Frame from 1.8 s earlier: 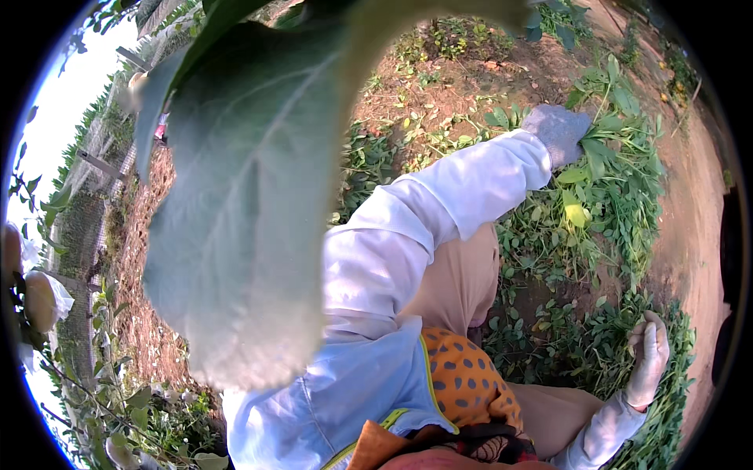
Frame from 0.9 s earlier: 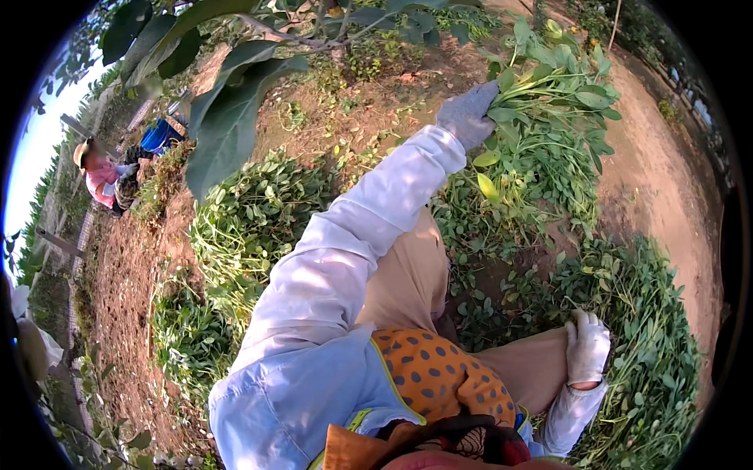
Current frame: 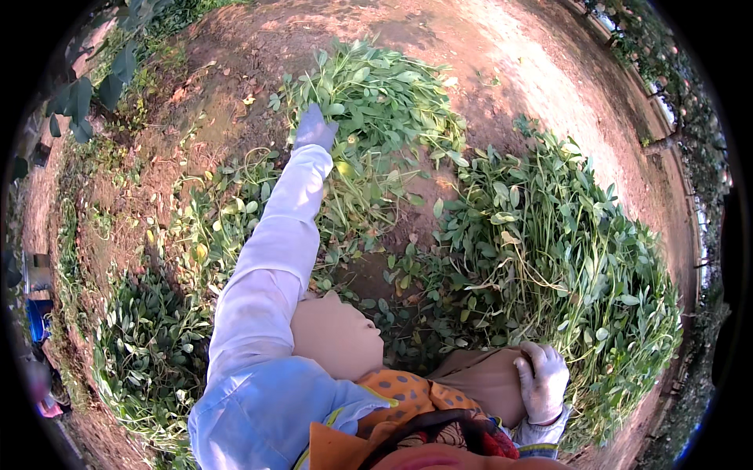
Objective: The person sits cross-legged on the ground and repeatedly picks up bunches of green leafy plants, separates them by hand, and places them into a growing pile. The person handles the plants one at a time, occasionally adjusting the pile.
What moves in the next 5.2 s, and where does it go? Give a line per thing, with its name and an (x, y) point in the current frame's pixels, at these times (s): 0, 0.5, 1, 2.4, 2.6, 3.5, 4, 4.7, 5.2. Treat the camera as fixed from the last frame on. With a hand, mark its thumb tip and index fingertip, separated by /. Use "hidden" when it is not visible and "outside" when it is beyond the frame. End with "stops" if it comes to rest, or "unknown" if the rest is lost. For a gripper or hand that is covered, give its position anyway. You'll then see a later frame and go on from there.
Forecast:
bunch of green leafy stems: (351, 89) (367, 94) (367, 94) hidden hidden hidden hidden hidden hidden
bunch of green leafy stems: hidden hidden hidden hidden hidden (587, 278) (489, 280) (491, 264) (516, 275)
left hand: (338, 127)/(315, 107) (326, 129)/(321, 99) (303, 106)/(313, 83) (452, 267)/(462, 244) (447, 267)/(455, 244) (508, 308)/(518, 280) (529, 211)/(542, 232) (528, 221)/(531, 241) (543, 250)/(546, 251)
right hand: (519, 361)/(527, 347) (521, 370)/(530, 356) (561, 394)/(568, 385) (596, 285)/(602, 283) (596, 282)/(593, 278) (572, 310)/(563, 303) (593, 293)/(591, 284) (615, 294)/(610, 285) (588, 314)/(593, 298)

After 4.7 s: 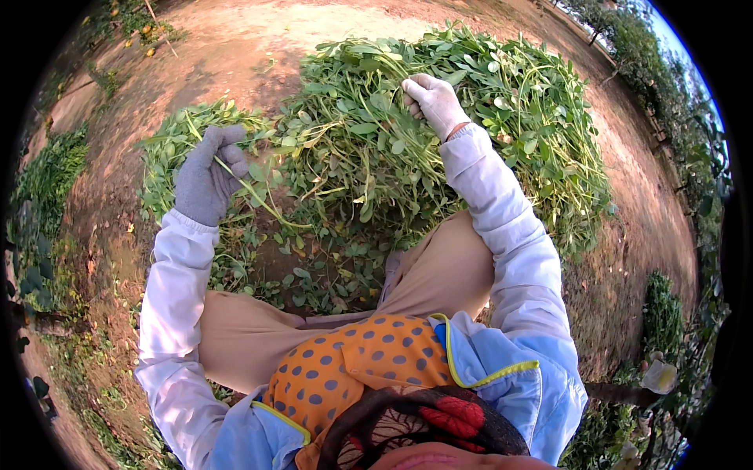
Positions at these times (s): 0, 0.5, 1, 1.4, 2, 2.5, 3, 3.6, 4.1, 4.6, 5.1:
bunch of green leafy stems: (226, 168) (250, 156) (250, 137) (277, 162) (269, 177) (249, 180) (190, 149) (206, 152) (198, 155) (240, 158) (240, 141)
left hand: (213, 130)/(239, 133) (235, 129)/(260, 125) (226, 136)/(248, 128) (254, 145)/(265, 143) (239, 141)/(252, 132) (226, 155)/(245, 150) (168, 133)/(188, 122) (206, 133)/(222, 127) (209, 136)/(219, 133) (260, 141)/(275, 130) (263, 131)/(278, 120)
right hand: (406, 85)/(401, 86) (352, 116)/(350, 105) (349, 132)/(355, 122) (324, 175)/(324, 181) (296, 231)/(295, 240) (273, 233)/(264, 231) (312, 169)/(304, 172) (414, 143)/(418, 135) (427, 124)/(430, 122) (308, 184)/(301, 185) (304, 180)/(307, 184)

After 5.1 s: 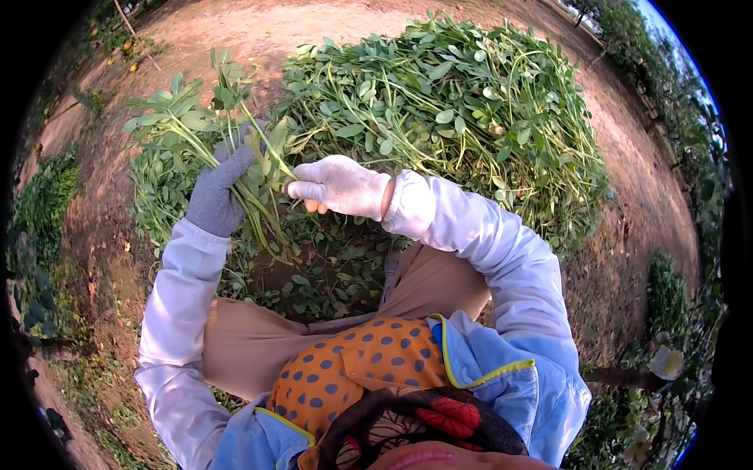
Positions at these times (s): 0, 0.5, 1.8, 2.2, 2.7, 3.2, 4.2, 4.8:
bunch of green leafy stems: (221, 159) (200, 151) (198, 162) (232, 173) (167, 144) (177, 155) (193, 159) (218, 154)
left hand: (243, 147)/(258, 133) (203, 141)/(224, 138) (213, 150)/(224, 147) (236, 161)/(254, 155) (172, 134)/(175, 150) (177, 148)/(176, 163) (196, 150)/(200, 161) (232, 147)/(237, 162)
right hand: (290, 191)/(294, 195) (371, 111)/(381, 116) (306, 142)/(310, 132) (288, 228)/(282, 213) (324, 142)/(323, 135) (369, 128)/(379, 119) (378, 85)/(374, 94) (352, 62)/(351, 65)

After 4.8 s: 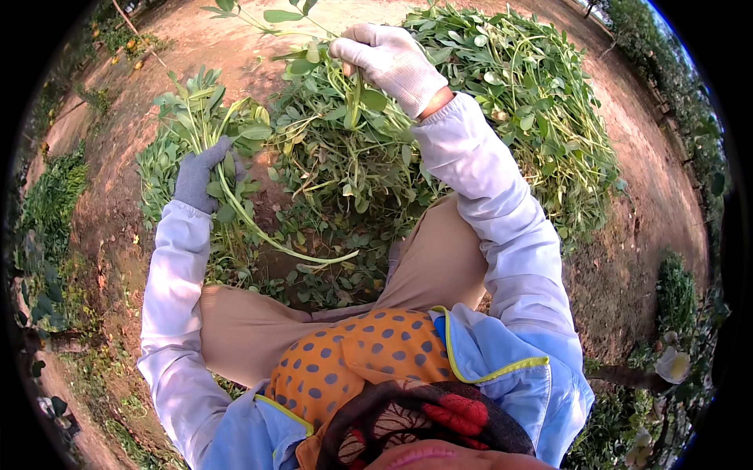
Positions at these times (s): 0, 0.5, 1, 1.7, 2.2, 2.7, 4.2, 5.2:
bunch of green leafy stems: (214, 147) (257, 130) (191, 125) (191, 152) (238, 145) (188, 149) (266, 143) (178, 173)
left hand: (227, 140)/(233, 154) (277, 165)/(281, 148) (184, 136)/(192, 123) (177, 147)/(193, 145) (243, 150)/(247, 135) (168, 141)/(191, 134) (269, 185)/(264, 163) (162, 181)/(139, 177)
right hand: (335, 49)/(337, 53) (276, 143)/(276, 147) (395, 68)/(397, 70) (395, 74)/(390, 78) (266, 184)/(270, 187) (341, 91)/(344, 94) (292, 162)/(287, 162) (341, 145)/(334, 135)

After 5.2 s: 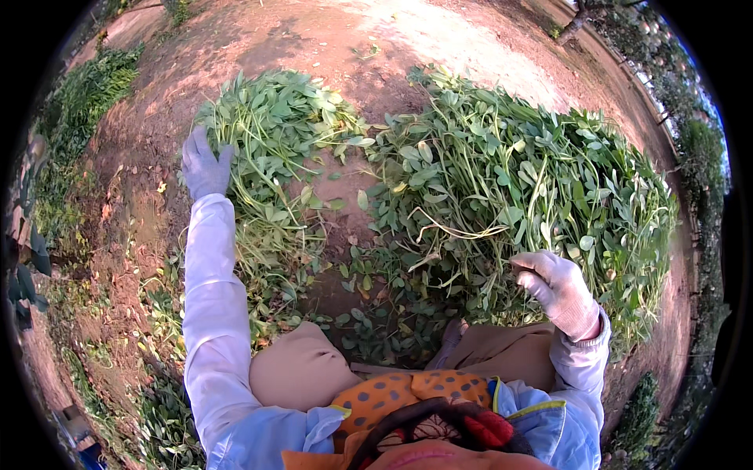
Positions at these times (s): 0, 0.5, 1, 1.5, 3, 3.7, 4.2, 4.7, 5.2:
bunch of green leafy stems: hidden hidden hidden hidden (345, 234) (316, 226) (342, 227) (396, 247) (371, 203)
left hand: (231, 148)/(202, 128) (248, 192)/(250, 169) (191, 184)/(188, 154) (423, 330)/(507, 313) (335, 160)/(356, 150) (340, 186)/(348, 165) (380, 194)/(374, 190) (410, 197)/(424, 207) (379, 207)/(374, 194)
right hand: (524, 278)/(520, 261) (519, 276)/(514, 258) (573, 238)/(569, 229) (502, 184)/(509, 182) (411, 335)/(408, 305) (505, 192)/(510, 191) (511, 206)/(510, 198) (439, 344)/(459, 331) (472, 301)/(479, 275)

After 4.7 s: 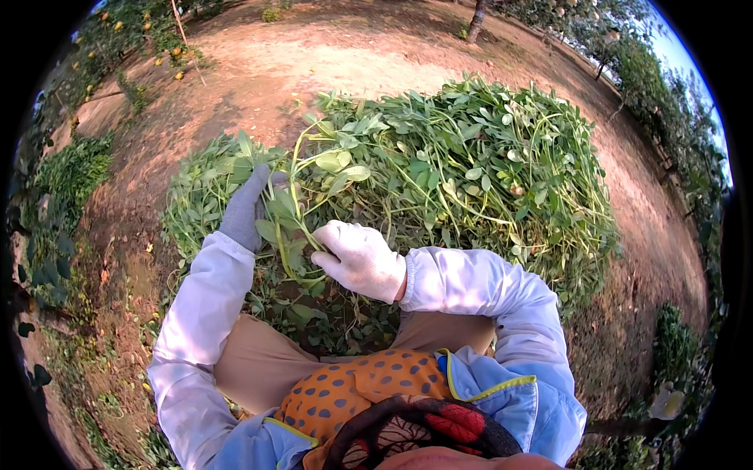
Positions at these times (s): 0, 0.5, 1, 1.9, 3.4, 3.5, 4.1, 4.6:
bunch of green leafy stems: (273, 202) (252, 180) (252, 192) (260, 195) (249, 189) (248, 188) (268, 188) (200, 185)
left hand: (265, 167)/(286, 177) (254, 179)/(255, 177) (259, 189)/(265, 184) (259, 179)/(270, 167) (238, 172)/(238, 183) (239, 175)/(239, 186) (279, 191)/(288, 180) (180, 171)/(189, 172)
right hand: (318, 260)/(325, 243) (324, 218)/(330, 204) (407, 194)/(419, 188) (319, 253)/(320, 240) (422, 157)/(427, 162) (404, 151)/(409, 159) (291, 216)/(293, 207) (416, 121)/(415, 123)

